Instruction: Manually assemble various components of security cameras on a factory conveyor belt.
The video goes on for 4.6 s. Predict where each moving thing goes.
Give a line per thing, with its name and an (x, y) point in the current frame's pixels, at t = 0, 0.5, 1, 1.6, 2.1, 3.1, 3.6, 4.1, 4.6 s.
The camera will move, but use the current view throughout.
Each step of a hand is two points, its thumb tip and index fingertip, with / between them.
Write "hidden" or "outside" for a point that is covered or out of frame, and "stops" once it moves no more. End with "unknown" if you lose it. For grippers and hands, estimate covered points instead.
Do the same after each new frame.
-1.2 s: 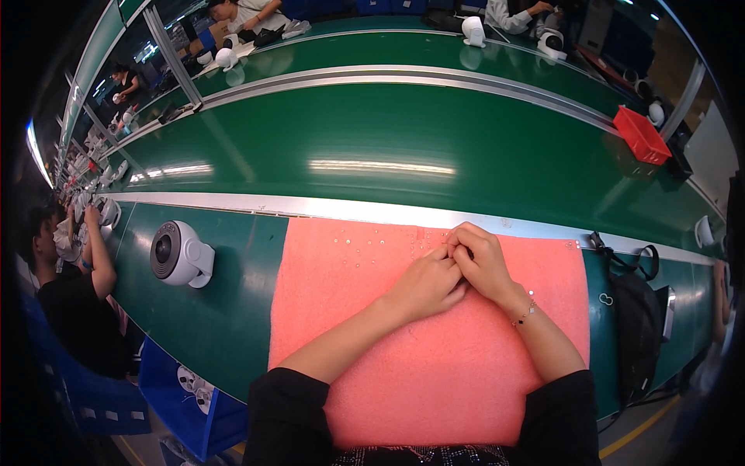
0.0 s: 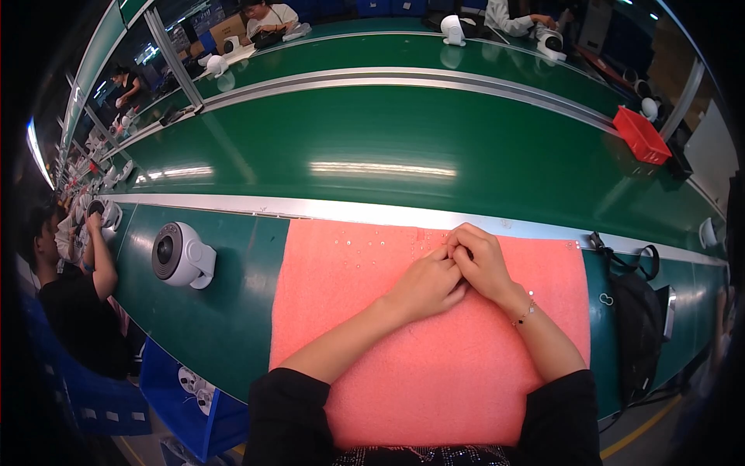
right hand: (456, 248)/(453, 246) (456, 248)/(454, 247) (456, 248)/(452, 247) (456, 247)/(453, 246) (453, 214)/(450, 218) (427, 215)/(421, 216) (425, 219)/(419, 218) (432, 244)/(433, 229) (431, 253)/(421, 254)

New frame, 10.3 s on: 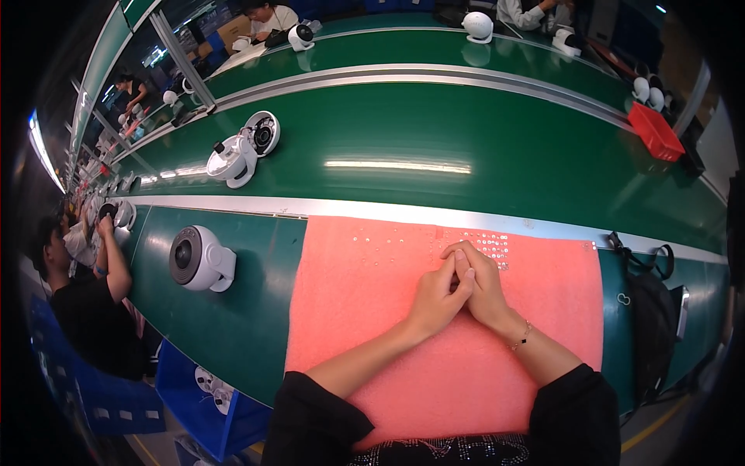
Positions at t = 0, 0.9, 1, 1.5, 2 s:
open white security camera housing: (243, 150) (243, 150) (243, 150) (272, 148) (306, 142)
left hand: (471, 271)/(464, 270) (466, 265)/(461, 267) (439, 241)/(444, 253) (247, 164)/(251, 168) (246, 148)/(254, 155)
right hand: (458, 251)/(448, 259) (457, 252)/(446, 259) (452, 254)/(444, 256) (425, 279)/(424, 271) (425, 279)/(419, 246)

